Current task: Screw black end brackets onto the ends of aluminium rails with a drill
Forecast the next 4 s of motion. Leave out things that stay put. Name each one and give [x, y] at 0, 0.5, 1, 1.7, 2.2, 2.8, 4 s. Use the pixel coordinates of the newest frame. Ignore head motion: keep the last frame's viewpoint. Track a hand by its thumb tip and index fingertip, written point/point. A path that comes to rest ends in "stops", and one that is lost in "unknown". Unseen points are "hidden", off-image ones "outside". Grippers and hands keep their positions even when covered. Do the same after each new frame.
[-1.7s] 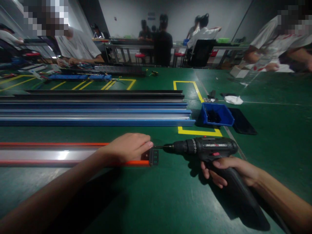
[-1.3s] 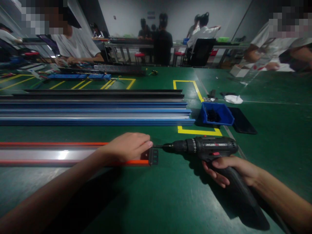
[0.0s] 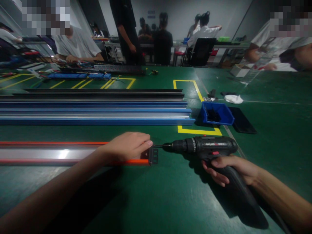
black cordless drill: [216, 152] [216, 152] [216, 153] [216, 152] [221, 153] [257, 181] [249, 192]
orange-edged aluminium rail: [72, 153] [71, 153] [68, 154] [55, 154] [45, 156] [61, 152] [78, 153]
left hand: [153, 143]/[144, 150] [153, 143]/[144, 150] [153, 143]/[146, 149] [153, 142]/[146, 147] [152, 137]/[148, 143] [95, 160]/[104, 140] [103, 161]/[108, 142]
right hand: [214, 164]/[205, 167] [214, 164]/[205, 167] [214, 164]/[208, 168] [212, 161]/[203, 165] [219, 162]/[205, 159] [262, 200]/[252, 175] [270, 199]/[247, 167]

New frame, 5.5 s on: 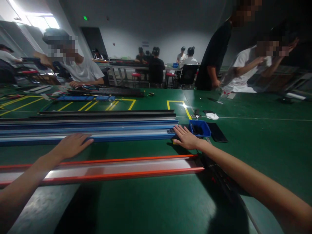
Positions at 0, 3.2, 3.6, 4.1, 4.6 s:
blue-edged silver rail: [90, 136] [99, 154] stops
blue aluminium rail: [89, 127] [82, 127] [82, 129] [85, 130] [86, 135]
right hand: [173, 141]/[173, 127] [170, 123]/[171, 114] [165, 127]/[165, 120] [166, 130]/[166, 122] [167, 129]/[169, 121]

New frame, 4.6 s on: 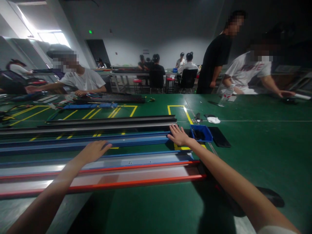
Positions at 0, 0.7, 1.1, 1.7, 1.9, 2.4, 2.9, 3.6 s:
blue aluminium rail: [89, 144] [91, 150] [92, 152] [95, 152] [92, 152] stops
black aluminium rail: [93, 129] [93, 129] [93, 129] [93, 129] [93, 129] [93, 129] [91, 132] [90, 138]
left hand: [110, 146]/[108, 144] [108, 150]/[105, 151] [101, 158]/[106, 152] [102, 142]/[102, 146] [107, 131]/[106, 130] [113, 132]/[112, 130] [113, 135]/[111, 133] [112, 137]/[108, 140]
right hand: [167, 135]/[170, 126] [168, 142]/[172, 132] [169, 144]/[172, 135] [170, 147]/[172, 139] [171, 135]/[171, 135] [164, 130]/[164, 123] [166, 135]/[165, 128] [167, 137]/[169, 129]

